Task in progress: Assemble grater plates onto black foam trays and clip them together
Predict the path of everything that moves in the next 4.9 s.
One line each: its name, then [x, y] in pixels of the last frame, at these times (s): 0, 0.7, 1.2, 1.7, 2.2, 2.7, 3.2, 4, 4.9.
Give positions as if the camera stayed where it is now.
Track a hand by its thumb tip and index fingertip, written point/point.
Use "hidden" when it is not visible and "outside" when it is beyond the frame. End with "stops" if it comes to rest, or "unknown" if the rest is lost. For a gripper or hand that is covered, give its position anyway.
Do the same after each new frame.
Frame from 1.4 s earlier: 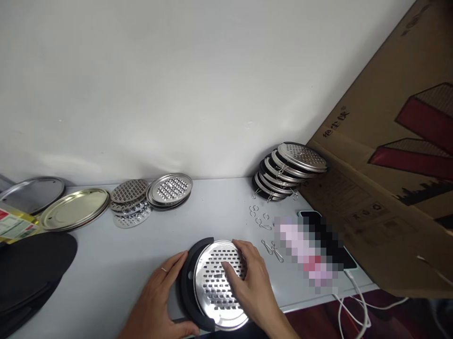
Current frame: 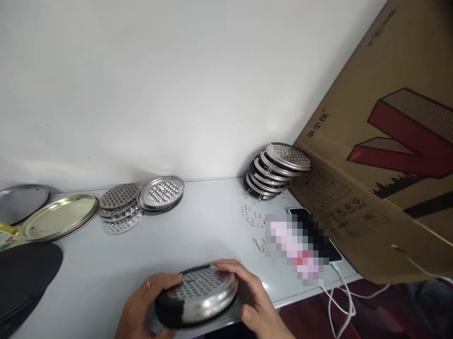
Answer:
round black foam tray: [196, 299] [201, 280] [185, 268] [191, 277] stops
metal wire clip: [257, 245] [257, 245] [253, 248] [249, 251] [234, 237] [220, 224] [207, 211] stops
small metal ring: hidden hidden hidden hidden [247, 209] [222, 218] [201, 212] [194, 213] [196, 214]
left hand: [179, 309]/[180, 280] [182, 258]/[188, 250] [169, 263]/[165, 253] [202, 242]/[206, 236] [248, 224]/[246, 214] [221, 218]/[221, 223] [200, 211]/[202, 209] [194, 211]/[194, 214] [195, 215]/[199, 215]
right hand: [239, 310]/[223, 268] [228, 273]/[225, 250] [249, 256]/[247, 242] [253, 252]/[248, 254] [251, 264]/[249, 270] [247, 255]/[249, 266] [203, 204]/[203, 209] [203, 204]/[205, 211] [205, 203]/[207, 210]

